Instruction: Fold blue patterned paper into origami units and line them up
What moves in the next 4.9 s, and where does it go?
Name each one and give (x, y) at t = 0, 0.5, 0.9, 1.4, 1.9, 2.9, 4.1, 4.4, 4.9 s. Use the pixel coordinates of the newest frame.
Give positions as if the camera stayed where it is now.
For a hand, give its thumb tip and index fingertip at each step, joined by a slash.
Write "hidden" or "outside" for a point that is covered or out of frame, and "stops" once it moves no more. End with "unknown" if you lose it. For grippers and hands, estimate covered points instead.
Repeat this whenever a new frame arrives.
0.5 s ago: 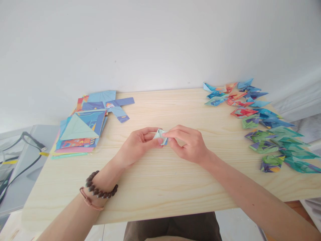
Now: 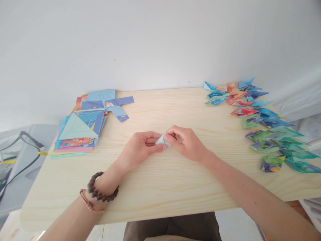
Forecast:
blue and mint origami boat: (162, 141) (164, 148) (163, 145) (164, 143) (164, 143) (164, 145) (162, 138) stops
left hand: (167, 146)/(166, 140) (166, 146)/(165, 148) (169, 152)/(166, 154) (171, 153)/(168, 152) (171, 153)/(165, 154) (164, 144)/(165, 147) (160, 133)/(159, 134) (159, 132)/(159, 132) (163, 143)/(157, 154)
right hand: (166, 138)/(168, 141) (165, 143)/(169, 146) (165, 139)/(169, 145) (165, 137)/(170, 143) (165, 141)/(178, 147) (168, 144)/(180, 147) (164, 149)/(171, 154) (165, 146)/(169, 154) (169, 147)/(174, 156)

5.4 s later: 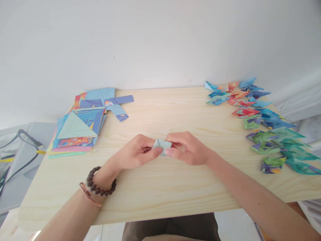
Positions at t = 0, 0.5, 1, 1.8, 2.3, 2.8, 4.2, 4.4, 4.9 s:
blue and mint origami boat: (162, 146) (164, 143) (164, 143) (164, 141) (163, 135) (165, 135) (163, 134) (163, 137) (163, 138)
left hand: (162, 151)/(153, 160) (161, 142)/(161, 141) (161, 139)/(162, 140) (162, 141)/(163, 138) (157, 132)/(157, 130) (156, 132)/(156, 131) (153, 133)/(155, 131) (159, 138)/(158, 136) (157, 136)/(155, 135)
right hand: (167, 152)/(171, 154) (168, 141)/(166, 141) (167, 140)/(166, 142) (168, 139)/(166, 139) (171, 133)/(169, 133) (172, 132)/(171, 131) (177, 131)/(176, 132) (177, 131)/(176, 133) (180, 132)/(180, 134)

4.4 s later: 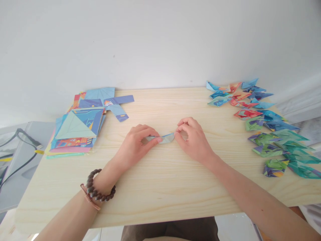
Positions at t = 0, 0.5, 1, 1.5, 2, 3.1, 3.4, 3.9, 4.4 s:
left hand: (159, 139)/(159, 138) (157, 137)/(155, 136) (158, 138)/(158, 140) (158, 139)/(159, 139) (152, 141)/(160, 141) (141, 141)/(164, 141) (148, 143)/(163, 143) (155, 146)/(159, 138) (156, 150)/(158, 150)
right hand: (178, 133)/(177, 135) (180, 134)/(180, 135) (169, 142)/(167, 142) (172, 142)/(170, 141) (180, 140)/(174, 141) (183, 133)/(181, 132) (175, 138)/(177, 135) (173, 143)/(171, 137) (172, 142)/(169, 142)

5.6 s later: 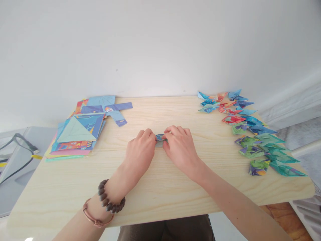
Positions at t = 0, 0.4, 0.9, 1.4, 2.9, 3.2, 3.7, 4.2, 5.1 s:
left hand: (153, 140)/(153, 144) (155, 141)/(154, 141) (143, 144)/(143, 137) (142, 140)/(145, 141) (152, 141)/(153, 141) (153, 141)/(153, 144) (155, 143)/(155, 145) (156, 143)/(157, 142) (144, 138)/(145, 137)
right hand: (168, 140)/(164, 140) (167, 139)/(163, 139) (164, 143)/(164, 134) (163, 144)/(160, 138) (162, 140)/(160, 140) (163, 141)/(162, 144) (167, 141)/(164, 143) (165, 141)/(163, 143) (172, 138)/(169, 134)

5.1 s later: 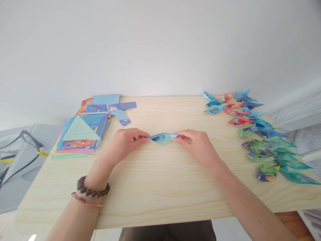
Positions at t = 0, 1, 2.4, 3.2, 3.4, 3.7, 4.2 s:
blue and mint origami boat: (163, 139) (162, 138) (162, 137) (164, 136) (171, 134) (202, 127) (220, 118)
left hand: (148, 139)/(149, 137) (148, 137)/(149, 138) (147, 140)/(149, 136) (148, 139)/(151, 138) (155, 137)/(158, 136) (188, 128)/(188, 129) (207, 118)/(204, 119)
right hand: (176, 139)/(173, 135) (178, 137)/(175, 138) (177, 138)/(176, 133) (179, 137)/(178, 133) (192, 149)/(192, 146) (203, 169)/(202, 173) (203, 167)/(202, 171)

